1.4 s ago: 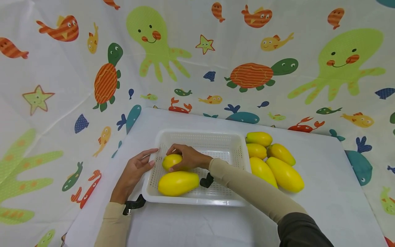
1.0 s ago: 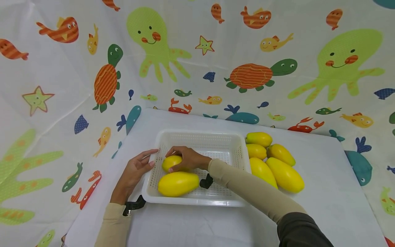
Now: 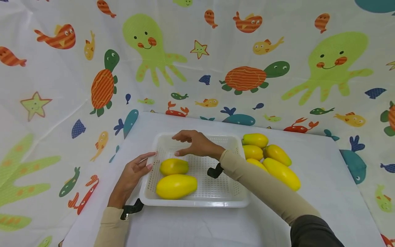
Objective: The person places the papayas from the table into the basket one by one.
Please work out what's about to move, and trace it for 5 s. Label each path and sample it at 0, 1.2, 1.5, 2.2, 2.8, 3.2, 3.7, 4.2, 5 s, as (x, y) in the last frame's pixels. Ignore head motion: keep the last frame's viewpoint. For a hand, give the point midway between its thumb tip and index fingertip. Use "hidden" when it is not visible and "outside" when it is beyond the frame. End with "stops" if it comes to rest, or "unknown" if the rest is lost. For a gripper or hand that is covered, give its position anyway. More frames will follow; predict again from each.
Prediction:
small yellow papaya: (255, 140) (255, 140) (255, 140) (255, 140) (254, 138) (253, 138) (255, 133) (255, 127) (239, 127)
right hand: (170, 147) (227, 116) (239, 118) (248, 130) (248, 136) (248, 137) (251, 130) (251, 124) (235, 125)

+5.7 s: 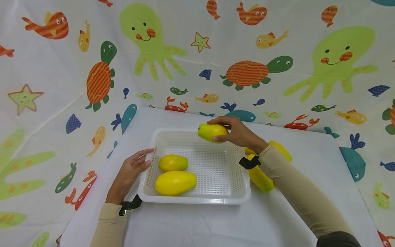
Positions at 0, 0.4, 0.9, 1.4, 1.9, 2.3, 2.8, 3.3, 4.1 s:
small yellow papaya: (213, 132) (200, 136) (189, 139) (180, 145) (177, 146) (176, 146) stops
right hand: (207, 131) (194, 135) (182, 139) (172, 146) (168, 147) (168, 147) (171, 148) (172, 149) (189, 133)

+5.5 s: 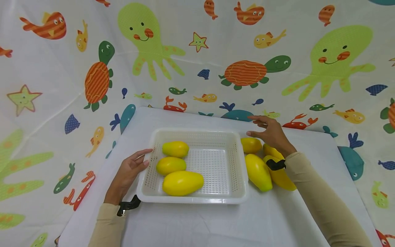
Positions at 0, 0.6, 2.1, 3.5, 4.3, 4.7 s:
small yellow papaya: (250, 145) (250, 146) (253, 128) (212, 147) (200, 159) (198, 160)
right hand: (245, 126) (244, 140) (249, 127) (208, 147) (195, 160) (193, 163)

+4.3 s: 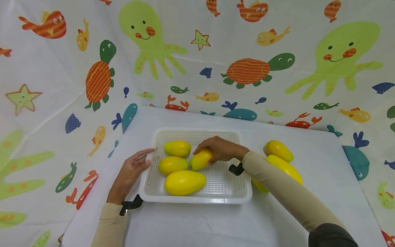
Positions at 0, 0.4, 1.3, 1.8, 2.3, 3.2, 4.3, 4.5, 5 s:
right hand: (197, 160) (195, 162) (200, 151) (194, 152) (194, 153) (200, 148) (247, 147) (251, 152) (253, 162)

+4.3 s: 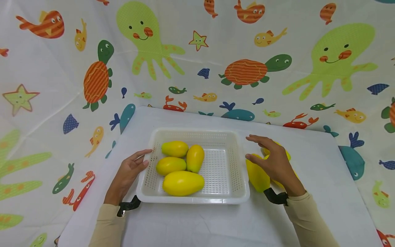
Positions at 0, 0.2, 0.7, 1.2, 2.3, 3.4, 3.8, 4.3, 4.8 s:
large yellow papaya with green tip: (258, 174) (258, 174) (258, 174) (259, 172) (263, 172) (237, 161) (222, 163) (216, 170) (217, 175)
right hand: (244, 147) (248, 152) (251, 162) (251, 167) (255, 165) (227, 156) (210, 160) (204, 168) (204, 174)

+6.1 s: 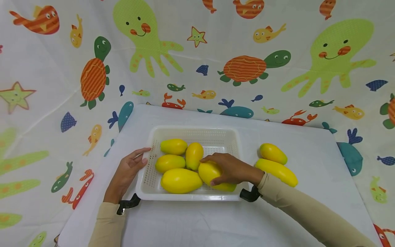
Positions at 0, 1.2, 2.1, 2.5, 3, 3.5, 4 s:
right hand: (202, 174) (208, 172) (242, 150) (259, 150) (269, 160) (269, 171) (268, 174)

